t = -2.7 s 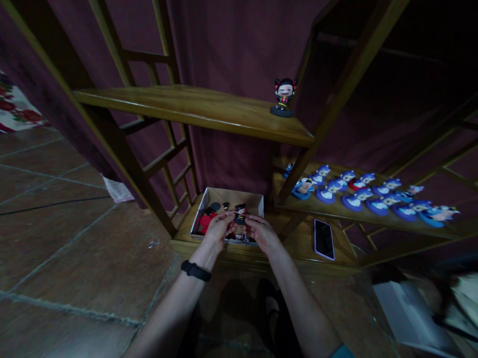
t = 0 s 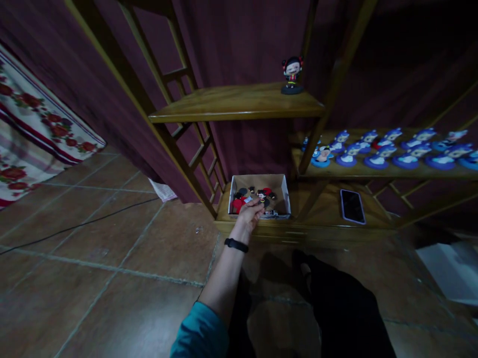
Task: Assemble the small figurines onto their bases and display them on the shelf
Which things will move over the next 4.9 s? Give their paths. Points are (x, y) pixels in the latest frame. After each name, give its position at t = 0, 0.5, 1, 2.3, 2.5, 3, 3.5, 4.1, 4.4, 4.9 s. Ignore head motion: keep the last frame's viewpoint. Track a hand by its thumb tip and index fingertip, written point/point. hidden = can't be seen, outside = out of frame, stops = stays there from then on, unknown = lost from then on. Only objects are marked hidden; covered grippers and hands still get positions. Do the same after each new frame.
small black-and-red doll figurine with round base: (264, 202) (256, 195) (259, 196) (271, 194) (268, 193) (265, 193) (269, 193) stops
left hand: (264, 205)/(261, 200) (257, 203)/(254, 198) (259, 203)/(255, 195) (271, 199)/(266, 194) (270, 200)/(266, 194) (265, 199)/(263, 196) (269, 197)/(266, 192) (274, 196)/(269, 194) stops

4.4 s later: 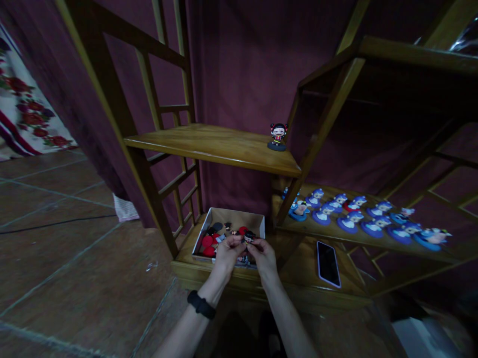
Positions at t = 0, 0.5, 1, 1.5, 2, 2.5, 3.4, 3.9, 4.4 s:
left hand: (249, 244)/(244, 240) (249, 244)/(245, 239) (251, 251)/(248, 235) (251, 248)/(248, 239) (250, 245)/(250, 239) (249, 245)/(250, 236) (252, 249)/(247, 234) (250, 252)/(250, 234) (245, 254)/(253, 233)
right hand: (249, 245)/(250, 244) (250, 244)/(251, 243) (252, 245)/(254, 237) (255, 243)/(255, 236) (254, 242)/(255, 236) (254, 243)/(255, 237) (253, 245)/(253, 239) stops

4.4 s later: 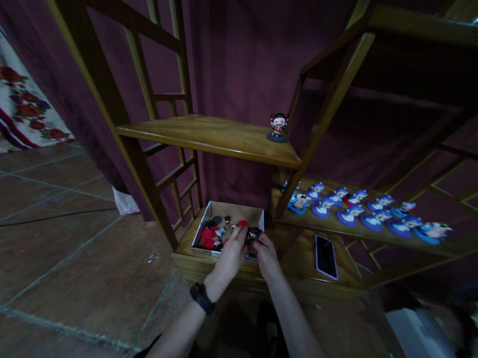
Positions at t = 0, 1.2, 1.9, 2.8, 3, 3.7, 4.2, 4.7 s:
small black-and-red doll figurine with round base: (252, 235) (253, 238) (253, 239) (244, 235) (244, 234) stops

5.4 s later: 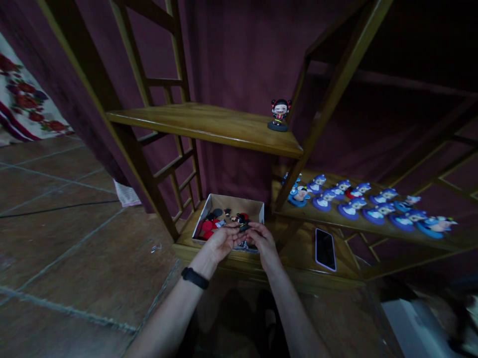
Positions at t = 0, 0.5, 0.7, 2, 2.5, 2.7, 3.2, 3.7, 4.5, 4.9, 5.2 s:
left hand: (241, 231)/(240, 224) (240, 233)/(241, 224) (240, 233)/(241, 223) (249, 233)/(243, 220) (241, 232)/(238, 223) (240, 235)/(237, 224) stops
right hand: (249, 230)/(249, 225) (248, 231)/(248, 226) (248, 232)/(248, 226) (249, 228)/(248, 225) (245, 229)/(245, 226) (244, 230)/(244, 227) (240, 234)/(241, 227) (240, 234)/(241, 225) (241, 233)/(242, 227) stops

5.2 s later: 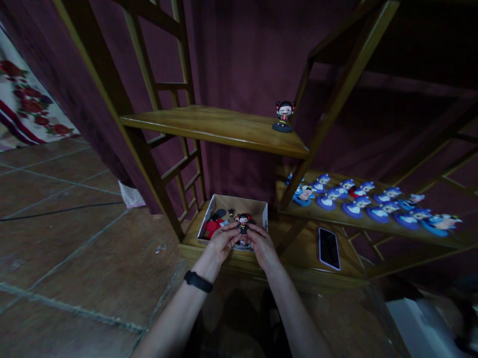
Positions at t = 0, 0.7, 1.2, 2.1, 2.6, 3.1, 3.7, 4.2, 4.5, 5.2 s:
left hand: (240, 231)/(239, 224) (242, 232)/(239, 223) (246, 235)/(242, 223) (248, 236)/(247, 227) (247, 236)/(245, 224) (243, 236)/(244, 226) (243, 236)/(246, 222) (242, 236)/(246, 219) (242, 237)/(246, 219) (246, 235)/(244, 225)

